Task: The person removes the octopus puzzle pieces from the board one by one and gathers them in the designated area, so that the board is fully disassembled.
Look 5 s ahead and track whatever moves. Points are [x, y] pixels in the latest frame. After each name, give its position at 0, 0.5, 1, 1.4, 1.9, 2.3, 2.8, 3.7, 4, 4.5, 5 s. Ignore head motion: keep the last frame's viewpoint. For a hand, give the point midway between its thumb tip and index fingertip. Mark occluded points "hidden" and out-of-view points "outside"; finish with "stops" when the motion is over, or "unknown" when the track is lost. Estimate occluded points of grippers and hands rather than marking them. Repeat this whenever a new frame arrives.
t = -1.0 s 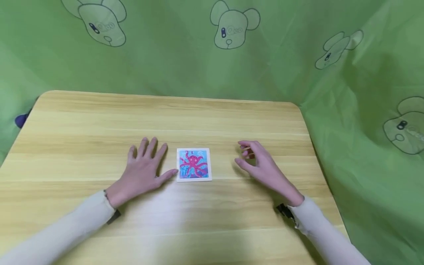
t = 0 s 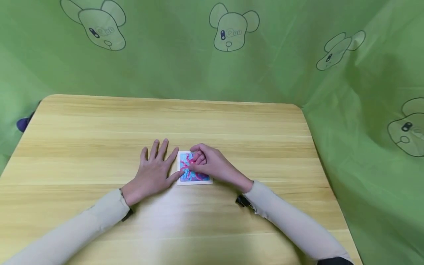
light blue corner puzzle piece with red tentacle tip: [185, 158] [185, 158] [185, 158] [185, 157] [195, 151] [214, 152] [222, 154] stops
right hand: [201, 160] [198, 159] [198, 157] [199, 155] [211, 149] [227, 150] [236, 152] [238, 149] [229, 154] [204, 166] [199, 162]

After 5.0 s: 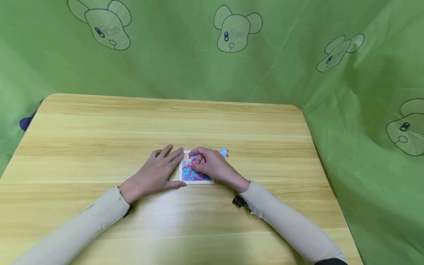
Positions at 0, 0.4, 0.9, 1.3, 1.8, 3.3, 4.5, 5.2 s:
blue edge puzzle piece with octopus head top: [194, 158] [194, 158] [196, 157] [196, 156] [197, 157] [225, 151] [239, 156] [239, 155]
right hand: [201, 161] [201, 160] [207, 158] [208, 157] [211, 155] [240, 150] [252, 156] [251, 153]

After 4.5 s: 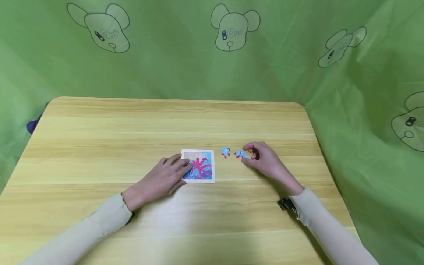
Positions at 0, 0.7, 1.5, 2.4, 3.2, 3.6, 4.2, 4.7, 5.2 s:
light blue corner puzzle piece with red curl: [207, 157] [207, 157] [207, 157] [207, 159] [208, 155] [212, 156] [239, 150] [254, 156] [255, 157]
right hand: [253, 155] [252, 152] [219, 161] [213, 162] [218, 154] [225, 152] [251, 148] [266, 154] [268, 153]

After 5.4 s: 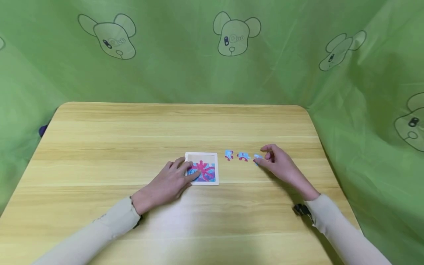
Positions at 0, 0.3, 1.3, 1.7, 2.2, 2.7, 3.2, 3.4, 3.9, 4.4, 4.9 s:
blue edge puzzle piece with red tentacle stripe: [194, 168] [194, 168] [194, 168] [194, 168] [194, 168] [192, 168] [193, 168] [193, 168] [199, 164] [226, 168] [229, 167]
left hand: [207, 178] [207, 178] [204, 178] [200, 167] [199, 164] [201, 163] unknown
right hand: [268, 155] [267, 159] [263, 158] [238, 162] [211, 169] [207, 169] [207, 166] [207, 165] [214, 161] [240, 165] [244, 164]

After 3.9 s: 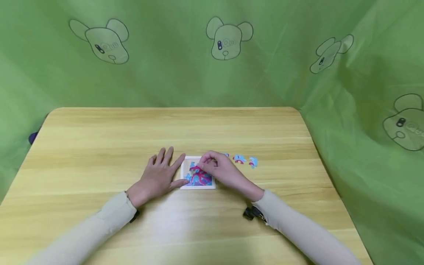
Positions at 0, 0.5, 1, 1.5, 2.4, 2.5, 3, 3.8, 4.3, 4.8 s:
blue edge puzzle piece with red tentacle stripe: [195, 168] [222, 170] [224, 169] [225, 169] [226, 170] [226, 169] hidden hidden hidden hidden
right hand: [210, 164] [235, 167] [239, 167] [237, 170] [237, 170] [237, 170] [226, 170] [208, 171] stops

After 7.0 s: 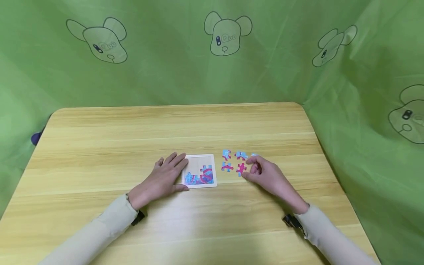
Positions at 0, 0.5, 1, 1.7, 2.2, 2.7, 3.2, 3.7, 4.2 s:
blue edge puzzle piece with curved red tentacles: [207, 170] [207, 170] [207, 170] [207, 170] [207, 170] [208, 172] [207, 174] [208, 172] [225, 167]
right hand: [254, 168] [254, 170] [254, 169] [226, 171] [214, 174] [214, 174] [216, 175] [215, 175] [234, 168]

